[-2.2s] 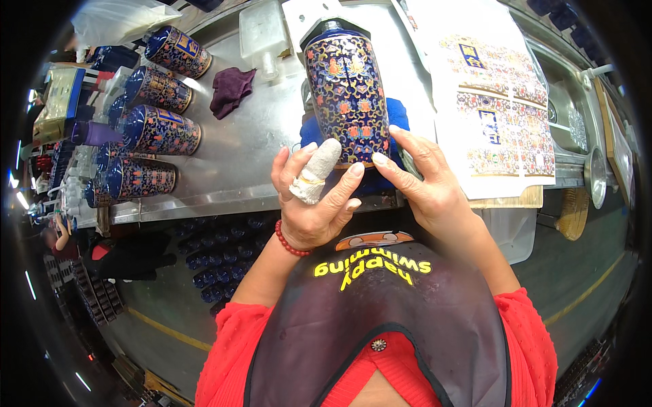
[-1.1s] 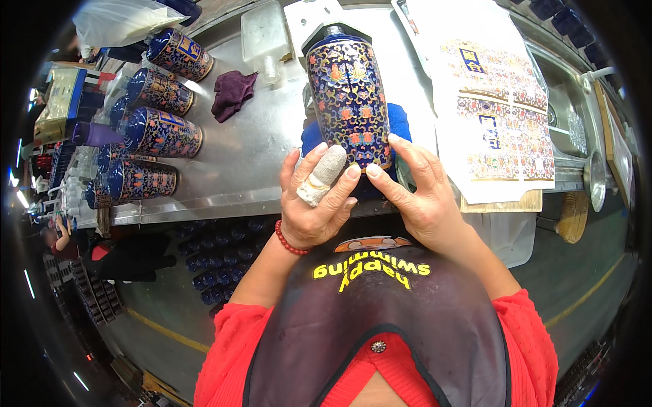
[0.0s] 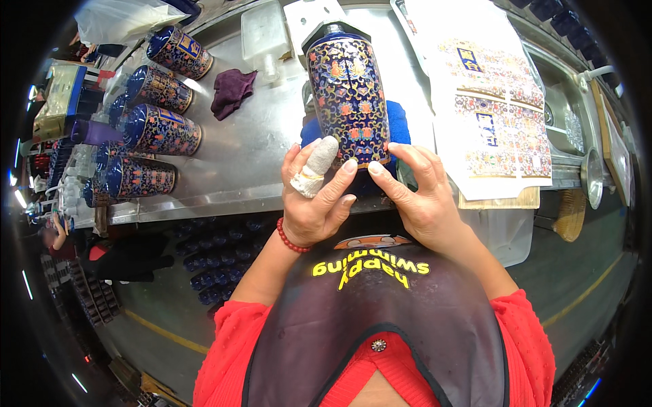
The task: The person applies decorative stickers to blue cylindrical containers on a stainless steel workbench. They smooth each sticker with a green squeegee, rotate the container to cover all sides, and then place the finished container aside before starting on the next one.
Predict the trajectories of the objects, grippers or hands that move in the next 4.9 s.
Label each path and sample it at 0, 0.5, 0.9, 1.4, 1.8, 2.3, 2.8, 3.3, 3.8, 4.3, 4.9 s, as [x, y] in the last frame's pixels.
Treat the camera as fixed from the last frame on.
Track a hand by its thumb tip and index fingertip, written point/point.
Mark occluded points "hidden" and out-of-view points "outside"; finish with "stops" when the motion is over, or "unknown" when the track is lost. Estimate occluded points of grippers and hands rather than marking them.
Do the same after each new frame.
left hand: [352, 193]/[353, 163] [362, 200]/[346, 139] [355, 164]/[332, 92] [357, 119]/[324, 57] [347, 106]/[328, 56] [350, 114]/[330, 62] [353, 127]/[334, 71] [358, 146]/[329, 80] [363, 163]/[326, 91] [379, 200]/[344, 129] [364, 208]/[340, 157]
right hand: [396, 194]/[374, 167] [394, 164]/[384, 120] [378, 131]/[372, 82] [369, 100]/[360, 53] [370, 94]/[360, 52] [370, 108]/[364, 62] [371, 117]/[364, 71] [372, 121]/[364, 75] [378, 145]/[375, 90] [388, 177]/[378, 129] [392, 201]/[380, 158]

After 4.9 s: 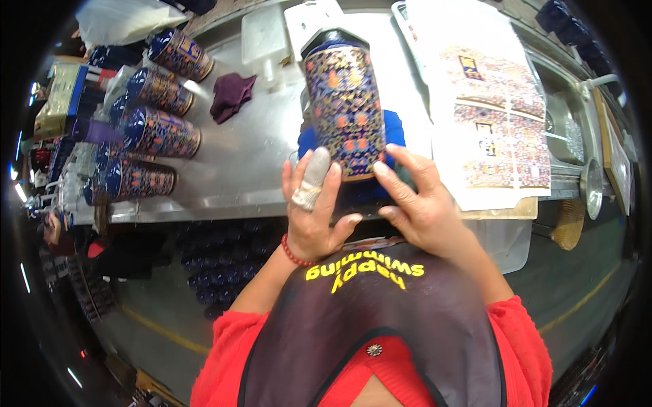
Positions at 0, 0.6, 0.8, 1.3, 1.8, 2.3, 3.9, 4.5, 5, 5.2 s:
left hand: [359, 217]/[336, 166] [340, 212]/[323, 170] [341, 211]/[322, 166] [356, 209]/[330, 150] [353, 206]/[322, 135] [351, 197]/[323, 126] [373, 122]/[332, 55] [371, 120]/[331, 53] [397, 139]/[358, 50] [365, 134]/[306, 56]
right hand: [388, 210]/[376, 168] [365, 200]/[364, 160] [365, 200]/[364, 160] [366, 200]/[365, 161] [365, 201]/[365, 160] [366, 201]/[366, 159] [396, 140]/[396, 84] [376, 112]/[374, 55] [371, 118]/[368, 65] [374, 118]/[372, 66]

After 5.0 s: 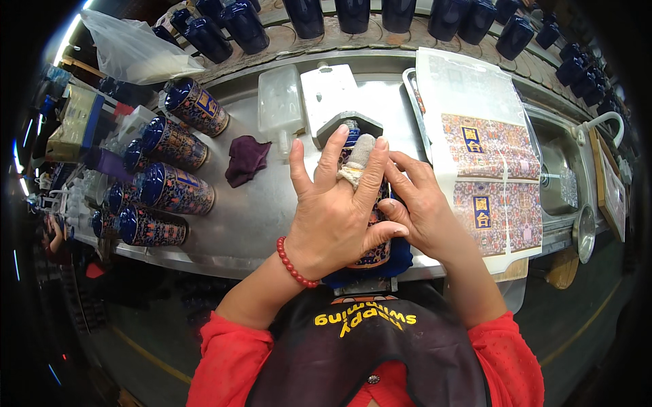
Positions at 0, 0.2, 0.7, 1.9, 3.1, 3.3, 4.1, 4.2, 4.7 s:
green squeegee: hidden hidden hidden hidden [409, 222] [425, 218] [401, 261] [398, 256] [420, 225]
left hand: [401, 231]/[373, 145] [374, 232]/[325, 147] [392, 242]/[346, 155] [387, 274]/[350, 195] [356, 255]/[318, 208] [357, 256]/[334, 213] [369, 266]/[337, 196] [360, 261]/[331, 194] [346, 252]/[322, 188]
right hand: [379, 206]/[380, 156] [382, 206]/[383, 156] [380, 213]/[384, 161] [379, 232]/[381, 184] [394, 231]/[402, 189] [414, 219]/[422, 200] [399, 268]/[394, 258] [399, 257]/[396, 250] [413, 233]/[409, 210]

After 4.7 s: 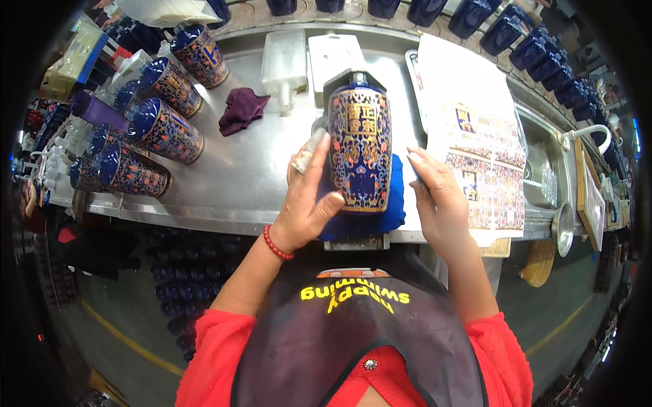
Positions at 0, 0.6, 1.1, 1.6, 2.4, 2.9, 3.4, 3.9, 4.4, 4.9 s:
green squeegee: [419, 178] hidden hidden [402, 189] [406, 185] [401, 206] [399, 214] [398, 212] hidden hidden
left hand: [344, 198]/[323, 136] [357, 203]/[321, 130] [358, 207]/[322, 128] [340, 199]/[324, 145] [349, 213]/[328, 146] [352, 215]/[338, 160] [357, 221]/[374, 207] [352, 213]/[364, 185] [343, 211]/[355, 189] [350, 218]/[359, 193]
right hand: [411, 187]/[411, 160] [364, 208]/[395, 146] [367, 211]/[395, 146] [370, 212]/[396, 147] [384, 199]/[398, 148] [381, 217]/[396, 169] [382, 218]/[394, 176] [380, 217]/[396, 175] [373, 210]/[388, 170] [374, 209]/[386, 168]

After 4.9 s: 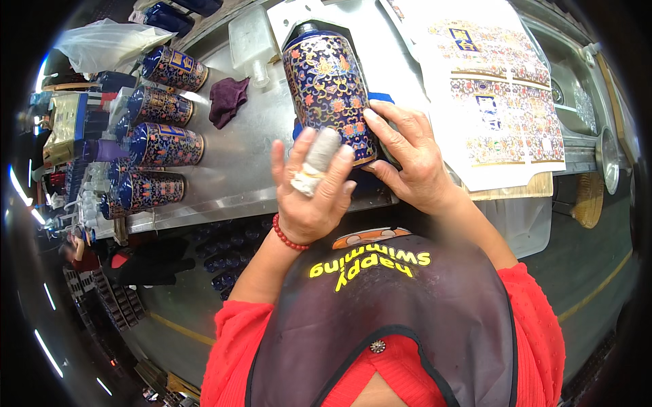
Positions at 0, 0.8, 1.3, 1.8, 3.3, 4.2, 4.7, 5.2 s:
green squeegee: hidden hidden [391, 151] [414, 142] [340, 112] [367, 221] [361, 198] [365, 183]
left hand: [346, 177]/[346, 148] [350, 178]/[359, 155] [335, 188]/[336, 162] [361, 168]/[335, 117] [350, 162]/[299, 110] [362, 160]/[307, 91] [358, 159]/[303, 93] [358, 159]/[298, 97]
right hand: [375, 161]/[369, 113] [376, 160]/[370, 113] [376, 160]/[369, 109] [395, 149]/[395, 106] [362, 124]/[348, 111] [381, 197]/[360, 192] [385, 188]/[362, 178] [385, 188]/[360, 171]

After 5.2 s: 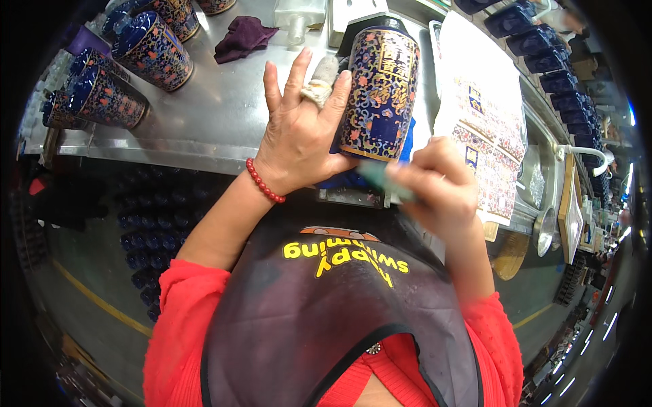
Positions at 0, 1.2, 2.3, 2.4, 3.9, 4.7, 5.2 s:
green squeegee: [383, 180] [396, 194] hidden hidden [414, 149] [417, 158] [413, 156]
left hand: [367, 155]/[349, 73] [358, 164]/[349, 81] [340, 176]/[344, 139] [340, 176]/[345, 140] [372, 205]/[372, 144] [424, 131]/[388, 46] [417, 106]/[377, 36]
right hand: [394, 192]/[391, 169] [399, 192]/[402, 175] [398, 180]/[369, 156] [399, 180]/[370, 156] [412, 152]/[414, 136] [410, 148]/[414, 136] [408, 149]/[412, 137]

